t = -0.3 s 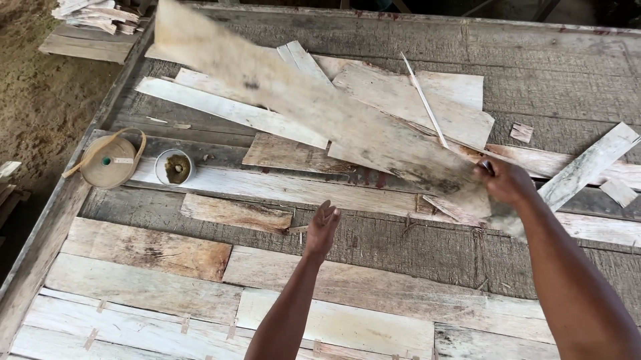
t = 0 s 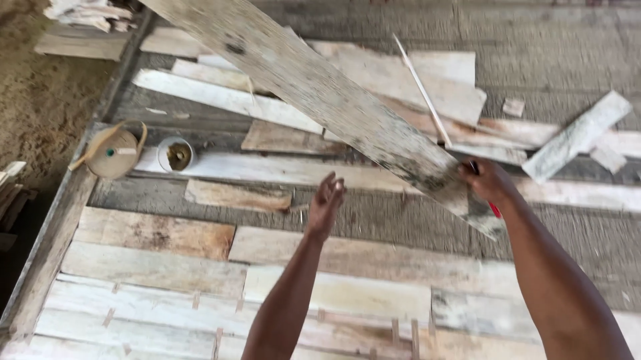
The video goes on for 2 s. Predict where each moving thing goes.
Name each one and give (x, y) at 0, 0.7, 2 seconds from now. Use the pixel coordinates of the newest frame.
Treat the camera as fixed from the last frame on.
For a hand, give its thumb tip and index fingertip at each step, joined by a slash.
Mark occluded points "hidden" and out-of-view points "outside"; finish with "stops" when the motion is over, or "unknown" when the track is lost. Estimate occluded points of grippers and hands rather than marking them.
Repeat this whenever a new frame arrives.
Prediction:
long pale wood veneer strip with dark stains: (320, 100) (292, 242) (369, 309)
red utility knife: (488, 198) (499, 294) outside
left hand: (341, 185)/(333, 172) (306, 249)/(304, 242) (326, 306)/(332, 302)
right hand: (457, 171)/(459, 167) (507, 253)/(517, 245) (561, 352)/outside

